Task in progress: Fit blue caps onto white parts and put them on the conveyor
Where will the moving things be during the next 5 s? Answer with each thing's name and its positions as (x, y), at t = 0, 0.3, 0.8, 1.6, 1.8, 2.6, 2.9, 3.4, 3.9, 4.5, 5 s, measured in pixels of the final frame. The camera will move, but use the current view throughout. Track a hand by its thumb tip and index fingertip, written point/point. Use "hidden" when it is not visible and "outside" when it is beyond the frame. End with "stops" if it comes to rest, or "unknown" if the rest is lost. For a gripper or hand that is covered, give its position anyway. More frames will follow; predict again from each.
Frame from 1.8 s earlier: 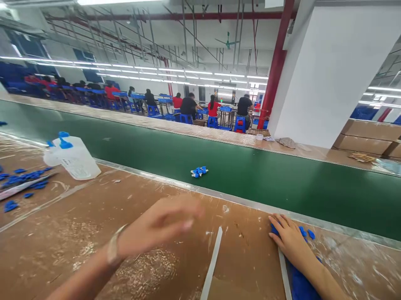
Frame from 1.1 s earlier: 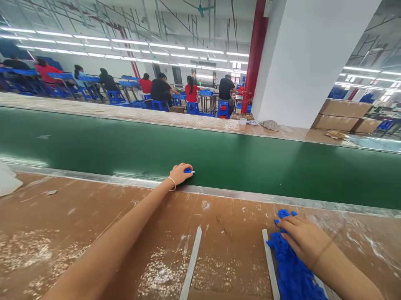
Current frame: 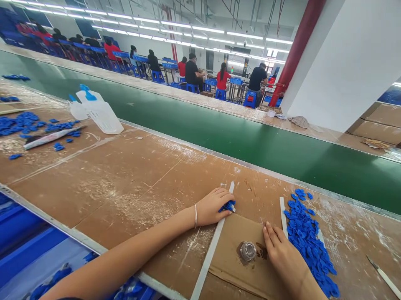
white part with blue top: hidden hidden (233, 199) (238, 219) (241, 228) (240, 247) (240, 243) (227, 201) (202, 189) (182, 180) (182, 180)
white part with blue top: hidden hidden hidden (233, 194) (233, 194) (233, 194) (233, 194) (233, 194) (233, 194) (238, 199) (243, 224)
small blue cap: hidden hidden (262, 244) (263, 239) (263, 236) (249, 246) (243, 240) hidden hidden hidden hidden
small blue cap: hidden hidden hidden hidden hidden hidden hidden hidden (286, 217) (262, 242) (262, 245)
left hand: (229, 213)/(235, 204) (227, 210)/(231, 207) (231, 216)/(238, 214) (242, 227)/(248, 222) (246, 238)/(251, 223) (245, 258)/(247, 228) (243, 252)/(244, 227) (228, 203)/(233, 202) (207, 178)/(207, 182) (236, 204)/(240, 198) (247, 233)/(246, 220)
right hand: (273, 244)/(261, 229) (277, 248)/(261, 238) (266, 248)/(257, 233) (269, 247)/(264, 225) (267, 245)/(265, 223) (252, 256)/(245, 245) (249, 270)/(246, 238) (286, 213)/(280, 209) (288, 214)/(282, 216) (266, 246)/(258, 228) (266, 255)/(264, 231)

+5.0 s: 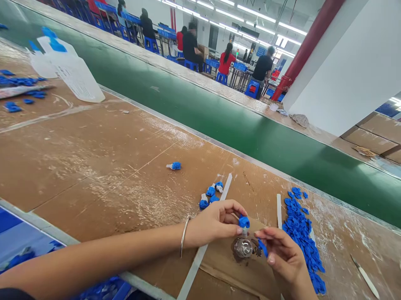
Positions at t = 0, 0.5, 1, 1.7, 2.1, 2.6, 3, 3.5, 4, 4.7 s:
white part with blue top: (244, 224) (246, 244) (248, 219) (206, 166) (203, 167) (198, 167) stops
white part with blue top: (219, 187) (219, 187) (219, 187) (219, 187) (219, 187) (219, 187) (218, 189) (222, 184) (238, 224) (242, 254)
small blue cap: (263, 247) (255, 243) (243, 217) hidden hidden hidden hidden hidden hidden hidden
small blue cap: hidden hidden hidden hidden hidden hidden (280, 221) (247, 249) (263, 244) (248, 253)
left hand: (248, 234)/(245, 218) (253, 255)/(247, 232) (242, 224)/(243, 208) (207, 168)/(209, 166) (203, 170)/(205, 170) (220, 183)/(224, 179) (222, 193)/(223, 192) (228, 178)/(229, 181) (246, 222)/(244, 210) (253, 283)/(253, 237)
right hand: (268, 259)/(265, 232) (260, 254)/(259, 236) (270, 236)/(260, 221) (292, 221)/(282, 217) (291, 213)/(282, 214) (284, 224)/(279, 226) (280, 228)/(275, 219) (254, 260)/(243, 241) (268, 253)/(266, 228) (253, 265)/(252, 244)

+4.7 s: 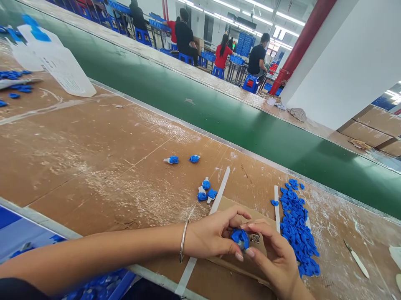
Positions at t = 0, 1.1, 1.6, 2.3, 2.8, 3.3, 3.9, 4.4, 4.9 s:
white part with blue top: (239, 239) (222, 178) hidden hidden (182, 173) stops
white part with blue top: (206, 184) (206, 184) (206, 184) (205, 186) (228, 188) (240, 220) (243, 233) (241, 208) (198, 162)
small blue cap: (274, 203) (274, 203) (271, 202) (269, 202) (245, 238) (253, 235) (247, 229) (240, 205) hidden
left hand: (250, 266)/(250, 225) (226, 175)/(228, 179) (202, 165)/(208, 167) (197, 185)/(209, 191) (231, 195)/(232, 186) (246, 229)/(243, 217) (248, 243)/(245, 230) (238, 210)/(238, 203) (198, 163)/(198, 161)
right hand: (250, 250)/(248, 230) (274, 204)/(270, 198) (271, 201)/(268, 204) (270, 206)/(263, 206) (251, 244)/(243, 234) (258, 243)/(260, 231) (252, 240)/(246, 236) (273, 215)/(267, 202) (287, 206)/(280, 202)

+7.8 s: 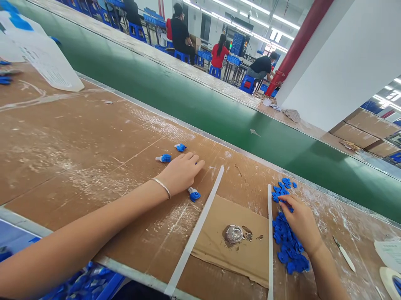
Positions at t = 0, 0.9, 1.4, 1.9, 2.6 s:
white part with blue top: (194, 194) (197, 196) (210, 186) (225, 210) (231, 231)
small blue cap: hidden (268, 205) (237, 238) (247, 229) (235, 225)
left hand: (189, 169)/(198, 170) (193, 200)/(197, 195) (209, 192)/(218, 183) (230, 214)/(229, 205) (235, 232)/(230, 220)
right hand: (281, 201)/(276, 198) (271, 207)/(266, 200) (245, 245)/(231, 233) (250, 236)/(249, 219) (242, 239)/(235, 232)

